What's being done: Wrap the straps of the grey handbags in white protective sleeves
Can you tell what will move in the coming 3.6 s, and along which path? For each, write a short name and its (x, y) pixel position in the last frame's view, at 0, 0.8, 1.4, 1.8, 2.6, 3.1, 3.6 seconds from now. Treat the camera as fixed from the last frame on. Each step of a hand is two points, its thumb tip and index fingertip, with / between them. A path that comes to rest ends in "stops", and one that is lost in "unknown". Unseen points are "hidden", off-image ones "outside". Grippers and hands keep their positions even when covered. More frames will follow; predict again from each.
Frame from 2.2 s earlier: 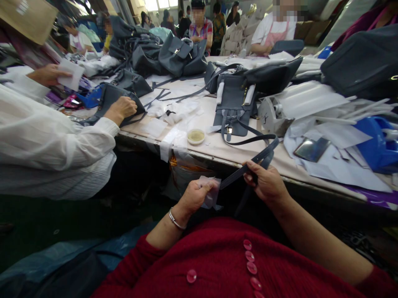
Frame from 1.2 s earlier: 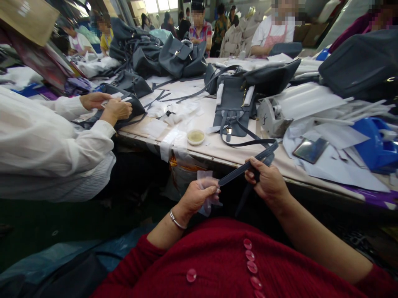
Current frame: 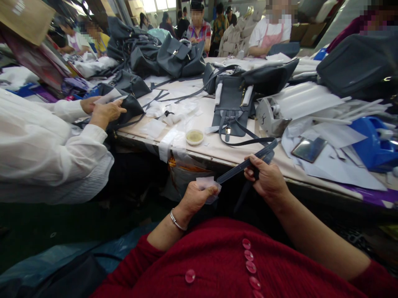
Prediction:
translucent white protective sleeve: (208, 187) (209, 189) (208, 187) (212, 186) (210, 183) (213, 173) (210, 165)
left hand: (218, 187)/(218, 192) (218, 188)/(217, 199) (217, 186)/(219, 193) (221, 185)/(221, 194) (220, 183)/(220, 193) (223, 175)/(222, 186) (220, 163)/(221, 170)
right hand: (250, 156)/(249, 160) (248, 155)/(246, 159) (245, 159)/(243, 162) (225, 178)/(225, 180) (233, 158)/(233, 165) (223, 167)/(225, 175) (222, 161)/(223, 166)

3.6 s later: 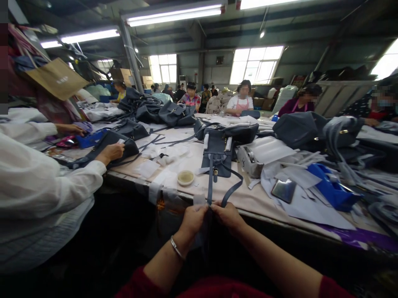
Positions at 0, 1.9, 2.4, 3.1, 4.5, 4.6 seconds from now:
translucent white protective sleeve: (201, 207) (197, 222) (215, 242) (214, 240) (216, 231) (214, 231)
left hand: (210, 205)/(212, 212) (201, 210)/(205, 219) (205, 221)/(203, 227) (205, 222)/(206, 225) (216, 224)/(219, 236) (214, 221)/(217, 231)
right hand: (212, 202)/(214, 207) (212, 220)/(215, 227) (235, 195)/(234, 198) (235, 193)/(236, 198) (219, 202)/(215, 207) (215, 208)/(211, 213)

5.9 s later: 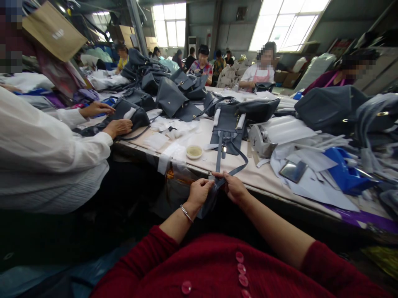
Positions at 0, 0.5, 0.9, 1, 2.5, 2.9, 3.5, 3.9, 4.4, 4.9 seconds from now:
grey handbag with long straps: (228, 124) (227, 126) (227, 126) (227, 123) (242, 90) (240, 105) (238, 109) (237, 107) stops
translucent white protective sleeve: (211, 195) (210, 198) (209, 197) (211, 192) hidden hidden (233, 146) (237, 142) (233, 140) (230, 141)
left hand: (214, 181)/(213, 183) (214, 188)/(214, 185) (214, 180)/(214, 180) (211, 178)/(212, 181) (152, 55)/(149, 59) (214, 120)/(210, 125) (232, 133)/(231, 139) (234, 137)/(233, 141) (229, 137)/(228, 142) (228, 127)/(227, 133)
right hand: (223, 170)/(214, 174) (222, 168)/(214, 174) (221, 170)/(213, 176) (226, 165)/(218, 170) (223, 103)/(220, 111) (232, 123)/(236, 126) (225, 136)/(228, 137) (228, 130)/(233, 128) (228, 126)/(233, 126) (234, 129)/(236, 131)

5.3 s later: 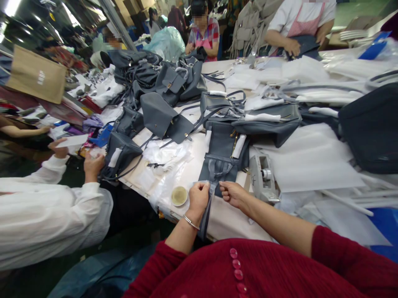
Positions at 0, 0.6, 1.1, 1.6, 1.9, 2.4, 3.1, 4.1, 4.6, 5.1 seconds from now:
translucent white protective sleeve: (207, 209) (207, 215) (206, 214) (208, 215) (209, 213) (208, 200) (207, 202) (212, 186) (212, 184) (208, 187)
left hand: (209, 183)/(209, 188) (211, 193)/(210, 197) (208, 196)/(211, 196) (205, 198)/(210, 198) (204, 198)/(205, 198) (202, 175)/(203, 177) (205, 173)/(205, 175) (216, 154)/(216, 155) (202, 187)/(201, 181) (211, 195)/(210, 195)
right hand: (219, 183)/(222, 186) (216, 200)/(215, 200) (216, 198)/(215, 201) (220, 203)/(218, 206) (221, 203)/(219, 206) (223, 180)/(222, 181) (223, 185)/(221, 187) (229, 158)/(227, 159) (228, 181)/(227, 186) (211, 187)/(210, 192)

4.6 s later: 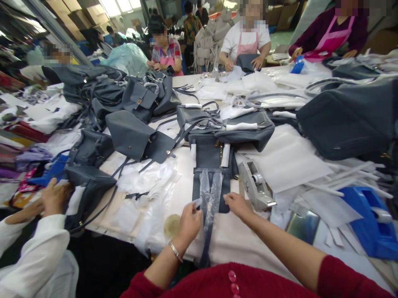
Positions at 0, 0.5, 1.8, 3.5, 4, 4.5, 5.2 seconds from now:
grey handbag with long straps: (210, 164) (209, 167) (209, 171) outside hidden hidden hidden
translucent white protective sleeve: (210, 203) (208, 210) (206, 173) hidden hidden hidden hidden
grey handbag with long straps: (246, 131) (246, 131) (246, 131) (246, 131) (246, 131) (238, 137) (237, 133)
left hand: (200, 210)/(197, 203) (213, 218)/(212, 217) unknown
right hand: (225, 195)/(225, 200) (212, 209)/(211, 215) (220, 175)/(220, 177) outside unknown

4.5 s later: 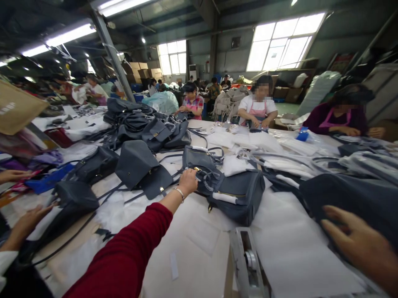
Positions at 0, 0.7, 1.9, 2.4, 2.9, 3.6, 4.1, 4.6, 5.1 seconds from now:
grey handbag with long straps: (236, 195) (235, 191) (188, 250) (188, 235) (190, 234) (189, 246) outside outside outside
left hand: (197, 181)/(198, 173) (203, 164)/(202, 163) unknown
right hand: (317, 219)/(317, 207) (225, 198)/(221, 201) (198, 269)/(198, 272) unknown

